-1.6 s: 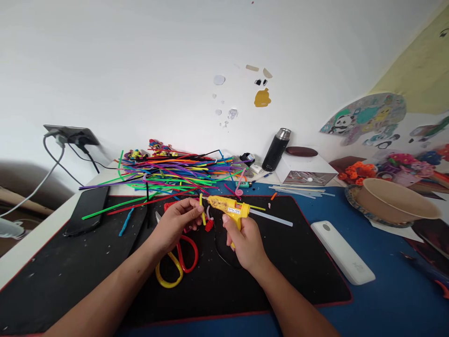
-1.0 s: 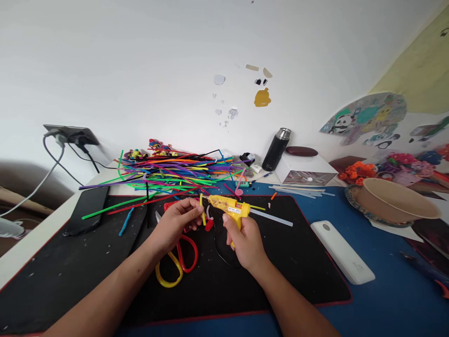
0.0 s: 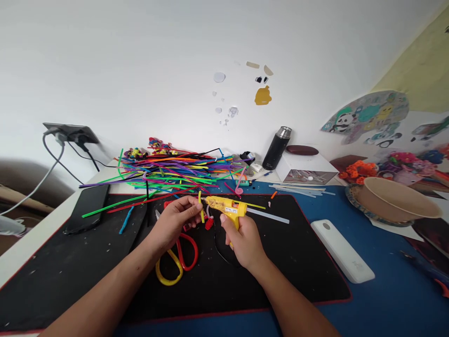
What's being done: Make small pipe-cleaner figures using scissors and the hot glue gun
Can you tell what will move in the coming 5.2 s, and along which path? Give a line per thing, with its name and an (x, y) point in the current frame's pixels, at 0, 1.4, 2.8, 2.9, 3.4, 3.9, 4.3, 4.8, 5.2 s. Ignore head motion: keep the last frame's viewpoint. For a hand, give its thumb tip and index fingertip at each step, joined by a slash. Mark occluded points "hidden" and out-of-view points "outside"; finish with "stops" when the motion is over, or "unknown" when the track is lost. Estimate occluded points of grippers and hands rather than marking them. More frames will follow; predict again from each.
yellow hot glue gun: (228, 207) (227, 208) (232, 204) (242, 201) (273, 221) (275, 217) (275, 219) stops
short yellow pipe cleaner: (201, 207) (201, 206) (191, 198) (192, 199) (199, 205) (200, 207) (201, 209) (203, 213) (203, 221)
left hand: (204, 204)/(199, 210) (204, 204)/(199, 208) (194, 195)/(191, 201) (194, 196)/(191, 202) (201, 204)/(197, 210) (203, 206)/(199, 213) (203, 207)/(198, 212) (205, 212)/(201, 215) (204, 219)/(203, 222)
right hand: (221, 214)/(228, 236) (221, 215)/(224, 232) (224, 209)/(224, 221) (234, 202)/(229, 212) (271, 213)/(260, 222) (276, 208)/(264, 217) (271, 215)/(267, 230) (253, 237)/(257, 253) (205, 224)/(200, 236)

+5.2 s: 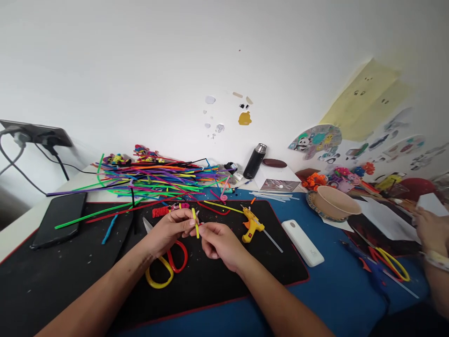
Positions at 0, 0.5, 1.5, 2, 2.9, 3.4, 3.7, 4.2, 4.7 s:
short yellow pipe cleaner: (196, 223) (194, 222) (229, 209) (228, 215) (209, 223) (209, 224) stops
small red pipe-cleaner coil with pink tip: (193, 232) (193, 232) (193, 232) (201, 228) (201, 219) (201, 219) (203, 219) (203, 225) (202, 225)
left hand: (198, 221)/(196, 225) (196, 221)/(196, 223) (200, 216)/(198, 217) (202, 229)/(199, 229) (208, 221)/(206, 221) (207, 220)/(204, 221) (209, 222)/(205, 221) (209, 217)/(206, 224) (208, 218)/(204, 224)
right hand: (199, 225)/(192, 237) (196, 226)/(194, 235) (229, 210)/(224, 217) (230, 216)/(225, 223) (215, 231)/(216, 237) (215, 232)/(215, 239) stops

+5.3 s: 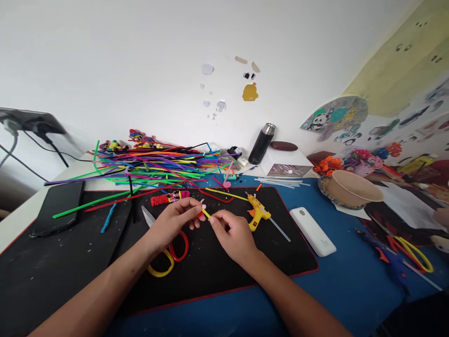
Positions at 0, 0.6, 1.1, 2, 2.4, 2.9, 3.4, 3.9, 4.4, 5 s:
short yellow pipe cleaner: (207, 214) (205, 216) (205, 219) (201, 208) (197, 202) (197, 204) (198, 206) (199, 211) (196, 215) (192, 225)
small red pipe-cleaner coil with pink tip: (200, 213) (197, 216) (198, 220) (194, 210) (192, 206) (193, 207) (193, 209) (194, 215) (191, 219) (186, 227)
left hand: (205, 207)/(203, 212) (203, 208)/(201, 214) (203, 213)/(201, 217) (199, 202)/(198, 204) (194, 198)/(193, 204) (195, 198)/(194, 204) (197, 202)/(195, 204) (198, 208)/(197, 209) (195, 210)/(194, 212) (193, 220)/(191, 222)
right hand: (212, 218)/(210, 224) (209, 220)/(209, 225) (209, 223)/(209, 227) (205, 211)/(204, 215) (198, 202)/(197, 205) (197, 204)/(198, 212) (199, 207)/(201, 213) (200, 211)/(203, 217) (198, 219)/(200, 221) (197, 224)/(200, 226)

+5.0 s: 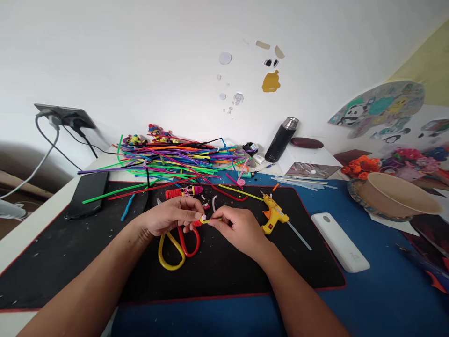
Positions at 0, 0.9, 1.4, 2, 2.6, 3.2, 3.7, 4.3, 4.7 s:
small red pipe-cleaner coil with pink tip: (197, 224) (200, 215) (202, 215) (198, 224) (196, 223) (197, 220) (202, 216) (202, 218) (199, 223)
left hand: (204, 217)/(203, 219) (206, 209)/(204, 211) (210, 208)/(207, 211) (207, 219)/(205, 222) (203, 218)/(201, 221) (204, 214)/(202, 215) (210, 209)/(207, 211) (209, 211)/(206, 213) (205, 215)/(205, 217)

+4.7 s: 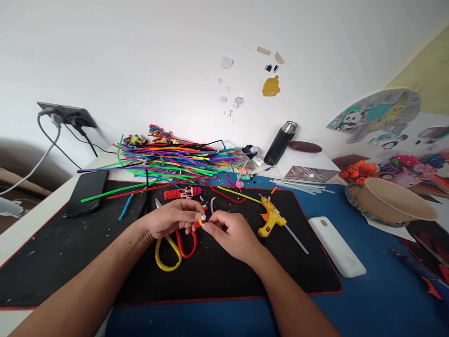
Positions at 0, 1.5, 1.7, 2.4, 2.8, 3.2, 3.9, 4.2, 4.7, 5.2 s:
short yellow pipe cleaner: (202, 223) (207, 225) (206, 225) (210, 217) (210, 215) (209, 216) (211, 211) (211, 213) (213, 211) (210, 210)
small red pipe-cleaner coil with pink tip: (197, 225) (195, 232) (195, 229) (202, 219) (202, 218) (201, 218) (205, 213) (205, 216) (207, 211) (204, 211)
left hand: (203, 217)/(203, 218) (201, 226)/(201, 229) (202, 222)/(201, 223) (205, 212)/(206, 211) (206, 210)/(206, 211) (205, 211)/(206, 210) (209, 212)/(211, 207) (209, 212)/(208, 208) (211, 213)/(209, 209) (209, 207)/(207, 203)
right hand: (203, 226)/(208, 232) (201, 227)/(206, 227) (204, 224)/(207, 227) (211, 215)/(211, 219) (212, 213)/(213, 218) stops

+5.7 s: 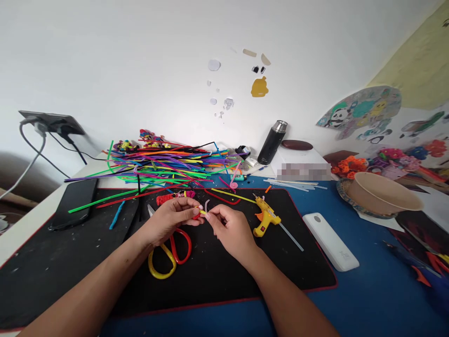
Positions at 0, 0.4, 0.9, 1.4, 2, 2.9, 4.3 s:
short yellow pipe cleaner: (203, 213) (202, 214) (200, 216) (198, 218) (197, 220) (198, 220) (203, 215)
small red pipe-cleaner coil with pink tip: (197, 216) (196, 219) (195, 222) (195, 223) (195, 225) (195, 225) (200, 220)
left hand: (200, 211)/(200, 208) (200, 213)/(201, 209) (197, 215)/(201, 213) (196, 217)/(200, 214) (197, 219)/(200, 218) (199, 217)/(197, 216) (204, 221)/(204, 214)
right hand: (207, 214)/(208, 222) (207, 215)/(208, 222) (205, 217)/(207, 223) (202, 219)/(204, 225) (201, 220)/(204, 225) (199, 220)/(203, 224) (205, 214)/(207, 217)

